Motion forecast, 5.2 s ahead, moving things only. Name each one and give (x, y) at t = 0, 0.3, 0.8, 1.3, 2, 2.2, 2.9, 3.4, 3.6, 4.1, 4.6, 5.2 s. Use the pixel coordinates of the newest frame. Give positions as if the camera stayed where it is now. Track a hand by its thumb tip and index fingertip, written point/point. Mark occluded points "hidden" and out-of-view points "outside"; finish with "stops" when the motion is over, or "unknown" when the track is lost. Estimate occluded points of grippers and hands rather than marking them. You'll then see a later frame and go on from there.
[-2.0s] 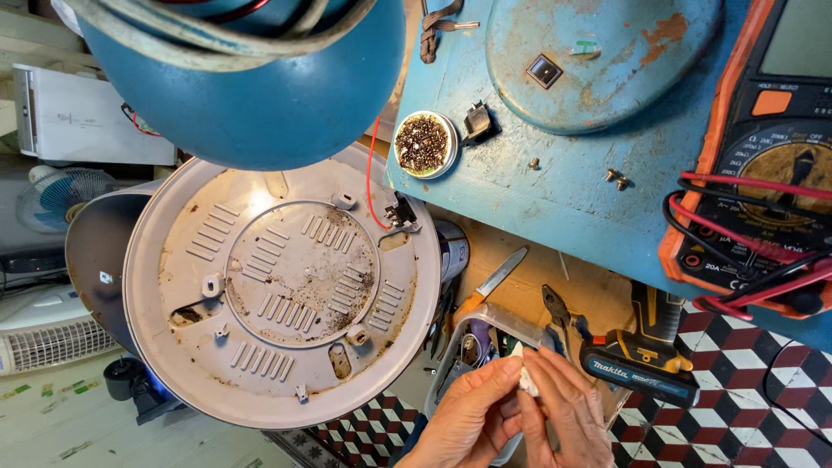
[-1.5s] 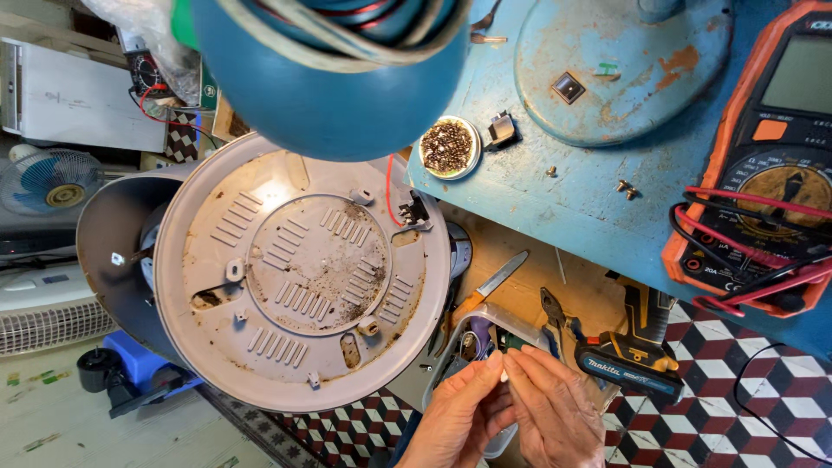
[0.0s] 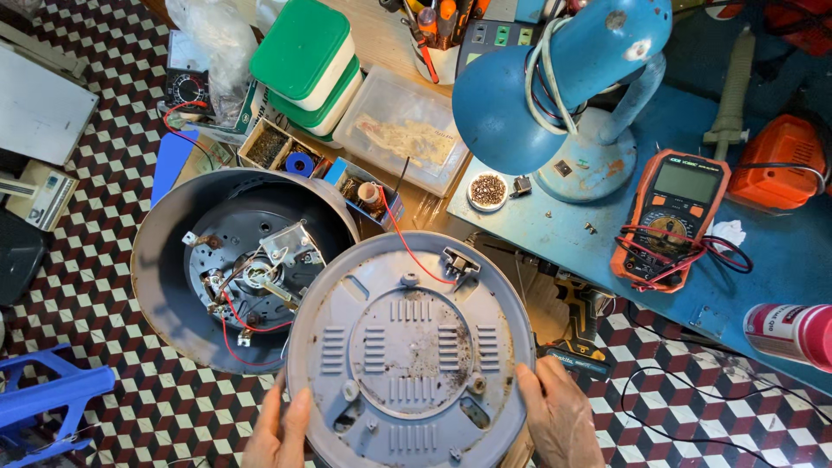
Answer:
round grey vented base plate with red wire: (411, 354) (433, 380) (426, 409) (451, 428) (453, 395) (467, 367) (472, 304) (469, 316) (465, 314) (464, 311) (460, 313) (469, 294)
small white cup of metal shavings: (487, 191) (487, 191) (487, 191) (487, 191) (487, 191) (487, 191) (487, 191) (489, 183) (499, 187) (536, 218) (570, 248) (581, 230)
black power cord: hidden (493, 258) (493, 258) (526, 254) (434, 161) (440, 110) hidden hidden hidden hidden hidden hidden
left hand: (299, 396)/(286, 366) (352, 430)/(341, 403) (350, 443)/(329, 412) (523, 267)/(504, 258) (396, 160)/(420, 163) (404, 105)/(426, 103) (419, 202)/(411, 194) (488, 190)/(476, 170) (504, 195)/(508, 160) (506, 201)/(502, 163) (570, 267)/(563, 230) (406, 298)/(402, 269)
right hand: (522, 371)/(525, 375) (543, 391)/(544, 380) (528, 410)/(537, 413) (545, 428)/(542, 408) (528, 366)/(529, 338) (550, 327)/(551, 304) (565, 252)/(563, 246) (564, 271)/(563, 267) (558, 280)/(557, 271) (551, 286)/(549, 276) (551, 289)/(551, 275) (571, 257)/(572, 255)

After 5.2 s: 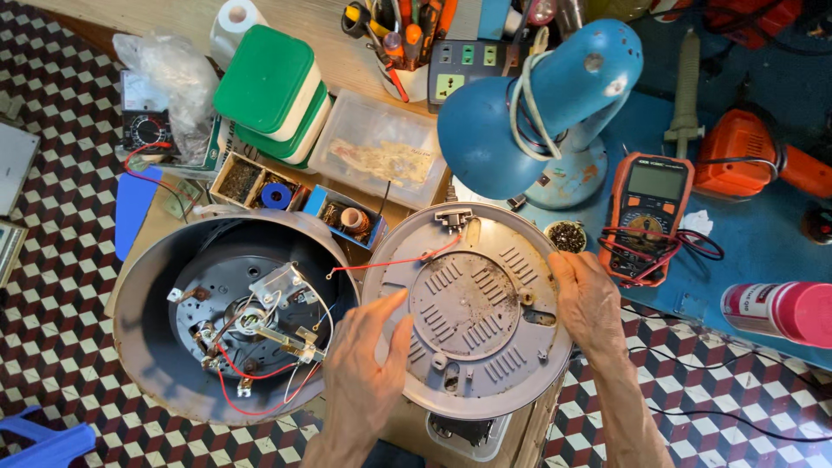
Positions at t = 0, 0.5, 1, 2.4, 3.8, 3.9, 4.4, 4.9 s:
round grey vented base plate with red wire: (465, 309) (471, 294) (464, 290) (463, 295) (477, 278) (475, 276) (452, 268) (420, 260)
small white plastic piece: hidden hidden hidden hidden (531, 428) (521, 449) hidden hidden
left hand: (407, 325)/(399, 296) (376, 385)/(396, 370) (390, 361)/(406, 350) (384, 354)/(394, 355) (393, 353)/(404, 347) (390, 353)/(400, 347) (376, 345)/(386, 342) (350, 321)/(359, 316)
right hand: (557, 260)/(557, 256) (568, 243)/(570, 246) (582, 270)/(575, 267) (577, 337)/(547, 323) (543, 408)/(537, 412) (528, 422)/(530, 419) (522, 390)/(516, 378) (658, 391)/(644, 385)

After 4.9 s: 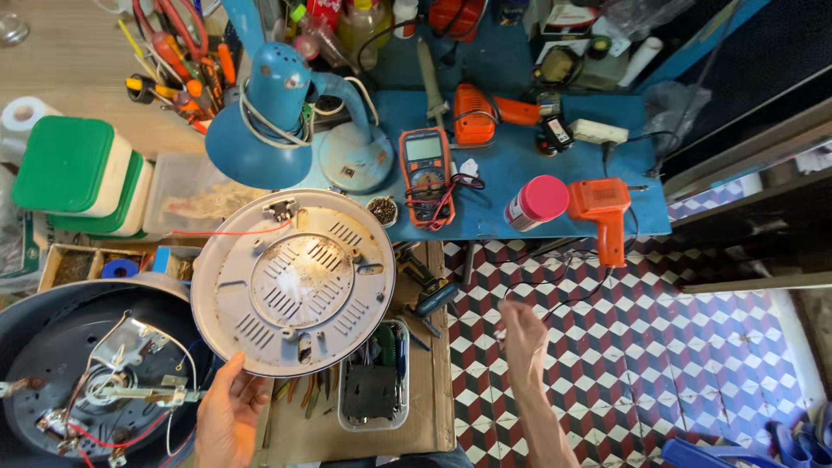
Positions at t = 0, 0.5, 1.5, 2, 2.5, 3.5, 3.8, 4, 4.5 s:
round grey vented base plate with red wire: (295, 282) (299, 258) (326, 260) (330, 258) (340, 267) (306, 278) stops
orange soldering gun: (602, 208) (602, 208) (602, 208) (602, 208) (602, 208) (602, 208) (602, 208) (602, 208) (587, 199)
small white plastic piece: hidden hidden hidden hidden hidden (404, 337) (387, 314) (413, 298) (423, 342)
left hand: (236, 359)/(248, 352) (219, 329)/(234, 330) (251, 334)/(270, 334) (261, 335)/(281, 334) (285, 342)/(306, 334) (408, 362)/(394, 333) (393, 324)/(398, 313) (413, 307)/(422, 293) (404, 328)/(425, 338)
right hand: (502, 302)/(499, 304) (509, 193)/(557, 181) (287, 332)/(279, 319) (309, 312)/(292, 286) (361, 377)/(382, 344) (420, 338)/(402, 338) (427, 329)/(401, 319) (437, 320)/(416, 292) (580, 224)/(626, 208)

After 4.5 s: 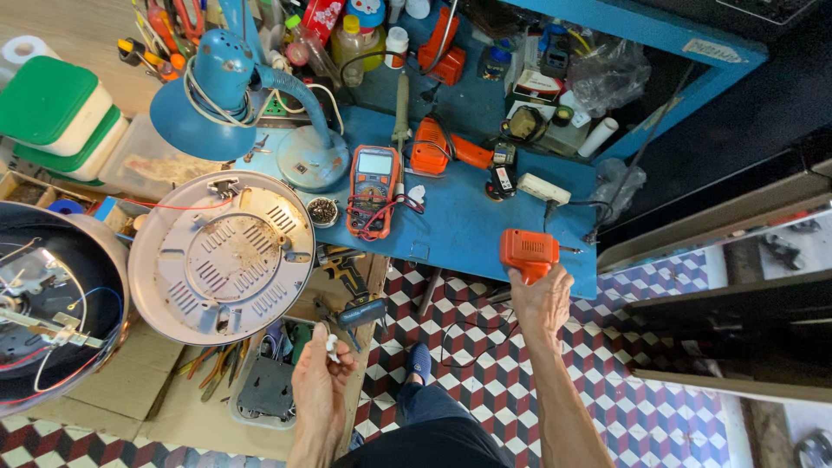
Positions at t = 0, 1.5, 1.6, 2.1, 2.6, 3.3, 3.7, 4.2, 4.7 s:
orange soldering gun: (528, 251) (394, 250) (395, 251) (394, 251) (396, 257) (398, 256) (395, 260) (398, 259) (390, 264)
small white plastic piece: (331, 347) (243, 399) (249, 400) (250, 393) (246, 395) stops
left hand: (317, 329)/(336, 344) (235, 357)/(258, 353) (239, 359)/(262, 354) (240, 352)/(263, 348) (236, 353)/(260, 349) (229, 354)/(257, 353) stops
right hand: (515, 272)/(562, 267) (358, 268)/(366, 270) (361, 271)/(369, 274) (359, 269)/(361, 274) (363, 276)/(370, 271) stops

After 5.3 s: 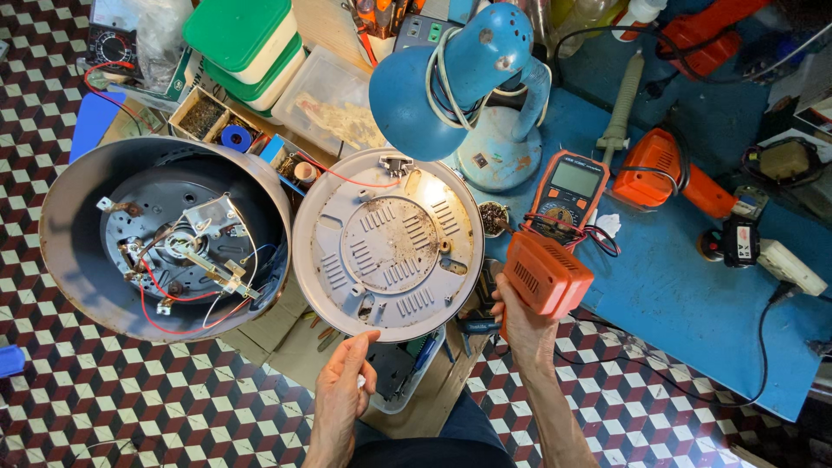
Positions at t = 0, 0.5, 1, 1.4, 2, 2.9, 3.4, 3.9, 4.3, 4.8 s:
orange soldering gun: (546, 274) (543, 272) (551, 273) (548, 272) (558, 302) (492, 263) (487, 259) (487, 257) (478, 260) (463, 265)
left hand: (357, 338)/(379, 340) (355, 339)/(378, 340) (355, 344)/(378, 345) (353, 346)/(375, 347) (364, 341)/(385, 339) (401, 202)/(395, 192) (406, 200)/(401, 199) (405, 201)/(399, 201) (399, 204)/(395, 201) (391, 205)/(386, 201)
right hand: (502, 281)/(504, 281) (500, 278)/(501, 275) (505, 277)/(507, 274) (502, 275)/(504, 270) (506, 298)/(516, 285) (437, 265)/(446, 261) (434, 265)/(441, 266) (432, 261)/(441, 263) (427, 261)/(432, 260) (413, 262)/(412, 271)

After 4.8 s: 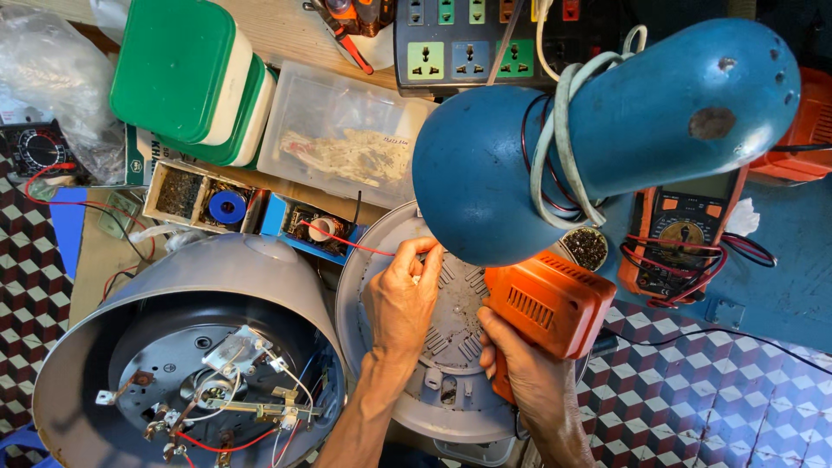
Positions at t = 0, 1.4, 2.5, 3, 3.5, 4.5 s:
left hand: (438, 250)/(430, 246) (433, 251)/(425, 252) (435, 251)/(425, 254) (448, 250)/(436, 264) (450, 251)/(442, 261) (452, 250)/(445, 263)

